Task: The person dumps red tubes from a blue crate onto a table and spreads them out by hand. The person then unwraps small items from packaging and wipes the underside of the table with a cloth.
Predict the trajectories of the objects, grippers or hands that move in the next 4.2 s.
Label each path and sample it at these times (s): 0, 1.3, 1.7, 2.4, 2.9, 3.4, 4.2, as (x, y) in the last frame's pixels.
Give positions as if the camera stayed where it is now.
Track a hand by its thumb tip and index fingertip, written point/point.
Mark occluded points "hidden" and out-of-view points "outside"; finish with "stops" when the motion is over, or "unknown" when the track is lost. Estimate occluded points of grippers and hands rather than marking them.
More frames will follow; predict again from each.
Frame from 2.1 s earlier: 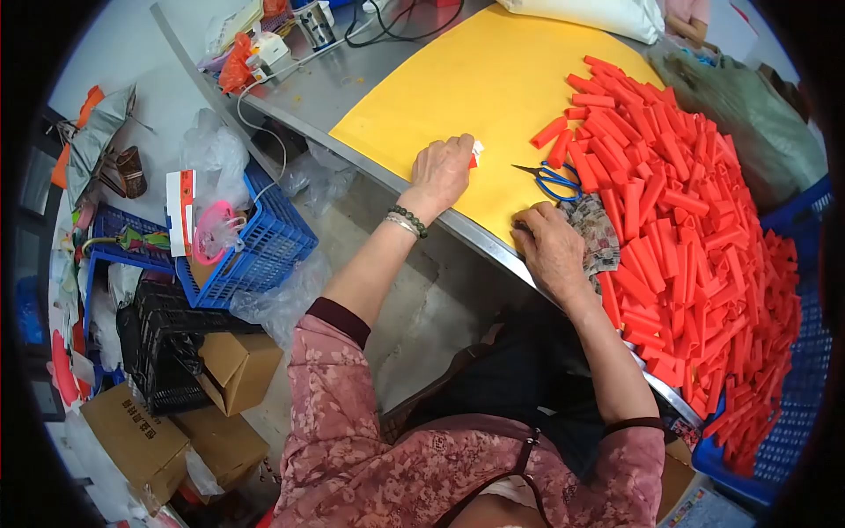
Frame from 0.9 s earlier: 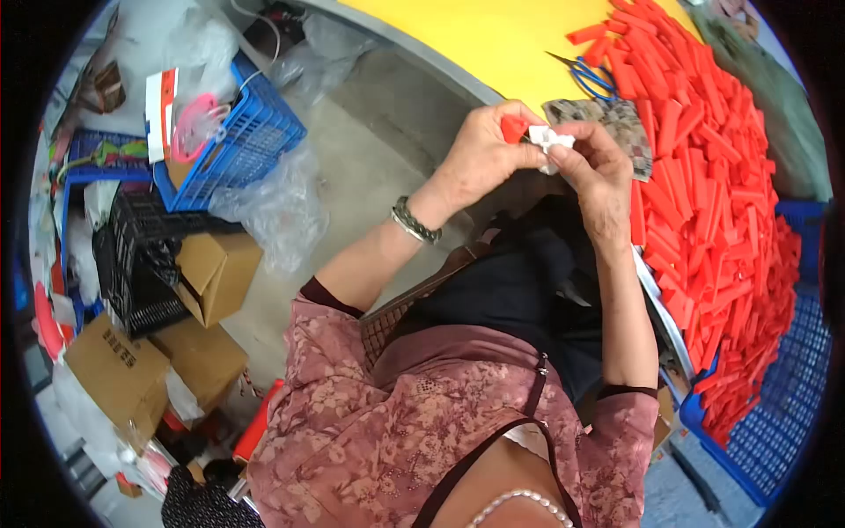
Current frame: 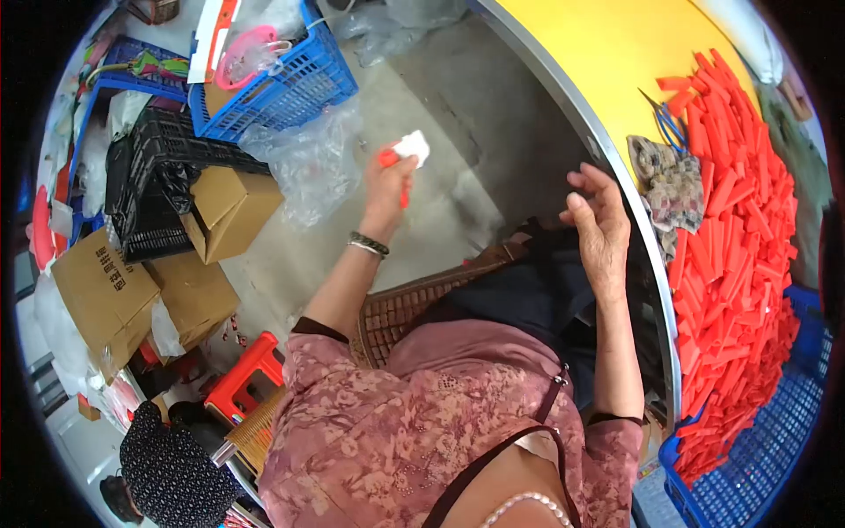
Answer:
crumpled white tissue: (412, 147) (327, 157) stops
single red tube: (395, 174) (391, 147) (539, 162) (643, 218) (685, 213) (680, 230) (682, 166)
left hand: (415, 159)/(403, 141) (368, 104)/(406, 95) (513, 106)/(542, 123) (628, 174)/(633, 186) (628, 150)/(630, 162) (669, 179)/(665, 152) (679, 153)/(679, 131)
right hand: (571, 194)/(583, 169) (520, 227)/(522, 209) (537, 223)/(574, 182) (643, 226)/(653, 215) (696, 228)/(702, 217) (684, 233)/(698, 223) (682, 201)/(702, 201)

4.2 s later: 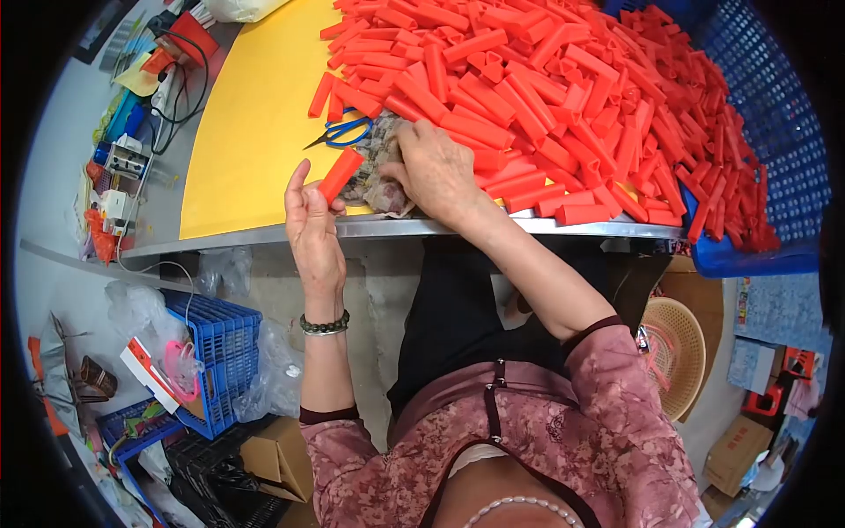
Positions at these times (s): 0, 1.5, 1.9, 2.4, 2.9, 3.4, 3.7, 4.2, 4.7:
single red tube: (338, 176) (330, 187) (370, 177) (369, 138) (367, 126) (360, 148) (357, 126) (346, 141) (348, 140)
gray patterned cloth: (382, 169) (373, 166) (386, 174) (375, 175) (368, 165) (377, 174) (365, 162) (375, 154) (408, 138)
left hand: (312, 188)/(309, 163) (315, 193)/(287, 167) (357, 175)/(336, 149) (365, 166)/(346, 147) (394, 164)/(346, 137) (374, 156)/(365, 138) (353, 158)/(366, 138) (361, 152)/(359, 132) (364, 159)/(326, 133)
right hand: (393, 168)/(403, 140) (370, 168)/(366, 161) (376, 143)/(377, 144) (375, 154)/(374, 131) (380, 127)/(384, 127) (377, 133)/(375, 133) (367, 152)/(371, 122) (373, 145)/(381, 127) (403, 172)/(411, 132)

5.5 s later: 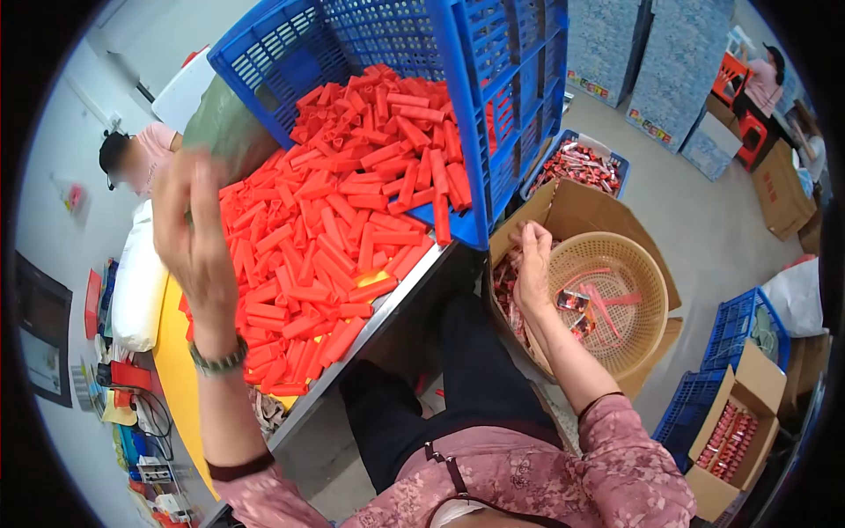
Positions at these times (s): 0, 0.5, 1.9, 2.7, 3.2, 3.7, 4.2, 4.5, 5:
large blue plastic crate: (409, 92) (453, 78) (422, 126) (403, 154) (353, 179) (405, 125) (361, 129) (359, 127) (367, 138)
left hand: (207, 172)/(207, 158) outside (450, 82)/(348, 35) (376, 263)/(376, 249) (314, 299)/(323, 276) (286, 218)/(299, 211) (310, 203)/(326, 194) (312, 204)/(328, 195) (298, 207)/(321, 188)
right hand: (529, 227)/(525, 223) (556, 157)/(559, 158) (550, 10)/(544, 20) (558, 30)/(554, 43) (481, 40)/(496, 45) (452, 40)/(492, 65) (231, 40)/(254, 18) (227, 39)/(247, 24) (213, 38)/(234, 31)

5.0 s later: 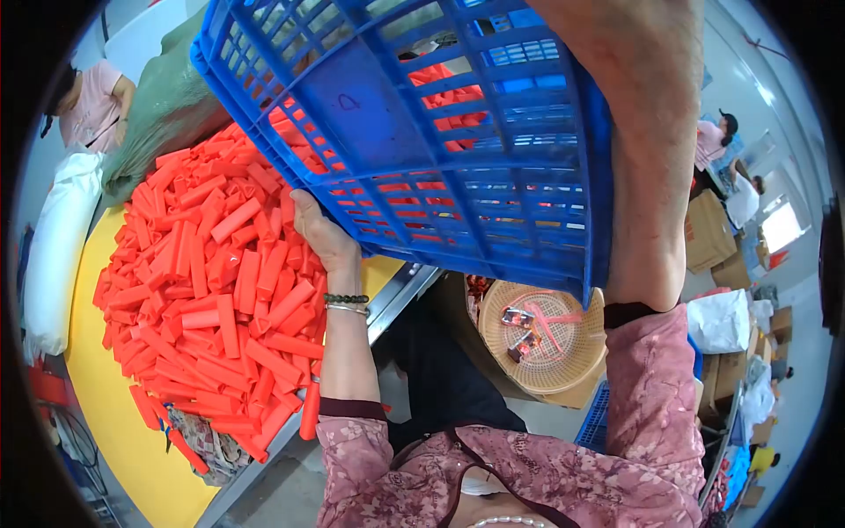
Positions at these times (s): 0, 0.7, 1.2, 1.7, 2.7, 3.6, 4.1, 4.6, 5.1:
large blue plastic crate: (416, 132) (339, 89) (361, 78) (281, 163) hidden outside outside outside outside
left hand: (290, 192)/(317, 174) (244, 231)/(289, 206) (275, 229)/(291, 200) unknown
right hand: outside (627, 46)/(629, 59) (707, 96)/(699, 105) (752, 225)/(723, 209) unknown

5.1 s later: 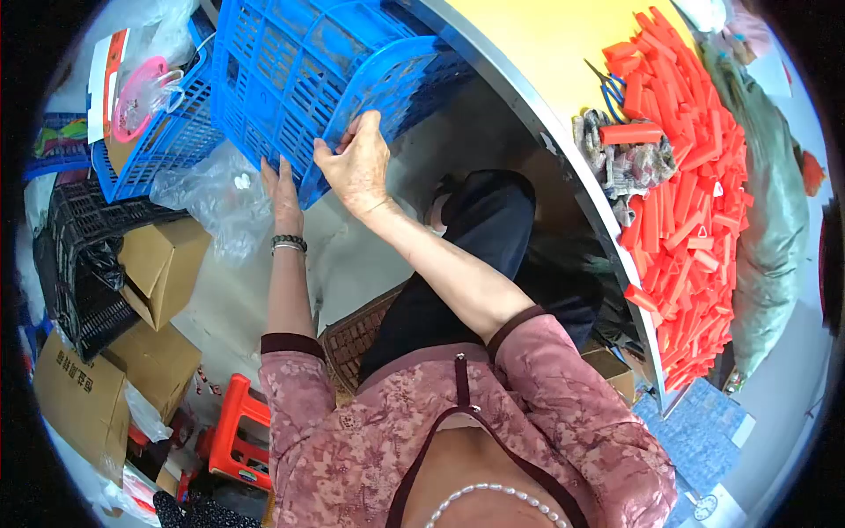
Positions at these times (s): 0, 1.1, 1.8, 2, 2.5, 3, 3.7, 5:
large blue plastic crate: (330, 86) (348, 68) (402, 105) stops
heap of red tubes: (680, 191) (680, 191) (680, 191) (680, 191) (680, 191) (686, 252) (693, 265) (682, 273)
left hand: (281, 157)/(265, 157) (282, 114)/(258, 107) (328, 237)/(319, 225) (342, 240)/(337, 228) (408, 233)/(408, 208) (644, 307)/(673, 280) (667, 290)/(706, 274) (684, 326)/(711, 321)
right hand: (318, 143)/(353, 130) (369, 241)/(362, 228) (474, 405)/(466, 387) (517, 407)/(517, 386) (546, 376)/(547, 358) (636, 301)/(662, 282) (660, 306)/(688, 300) (690, 330)/(714, 327)

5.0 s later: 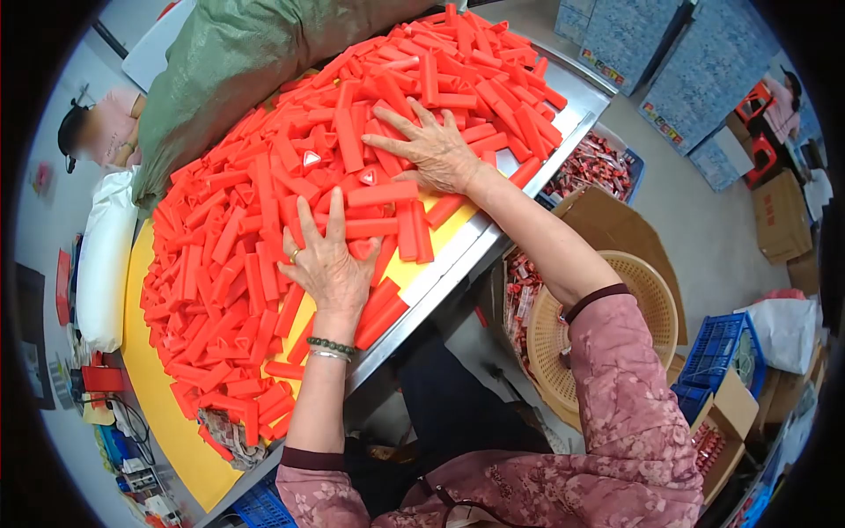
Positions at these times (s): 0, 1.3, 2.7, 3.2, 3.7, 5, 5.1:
heap of red tubes: (337, 211) (293, 236) (306, 223) (290, 228) (292, 226) (264, 266) (261, 268)
left hand: (371, 241)/(336, 193) (179, 301)/(161, 300) (212, 151)/(206, 147) (167, 235)/(157, 239) (250, 150)/(229, 138) (168, 235)/(167, 227) (173, 231)/(175, 223)
right hand: (398, 180)/(368, 138) (255, 332)/(208, 311) (364, 98)/(351, 86) (224, 247)/(192, 233) (284, 153)/(263, 133) (171, 227)/(163, 212) (175, 221)/(167, 208)

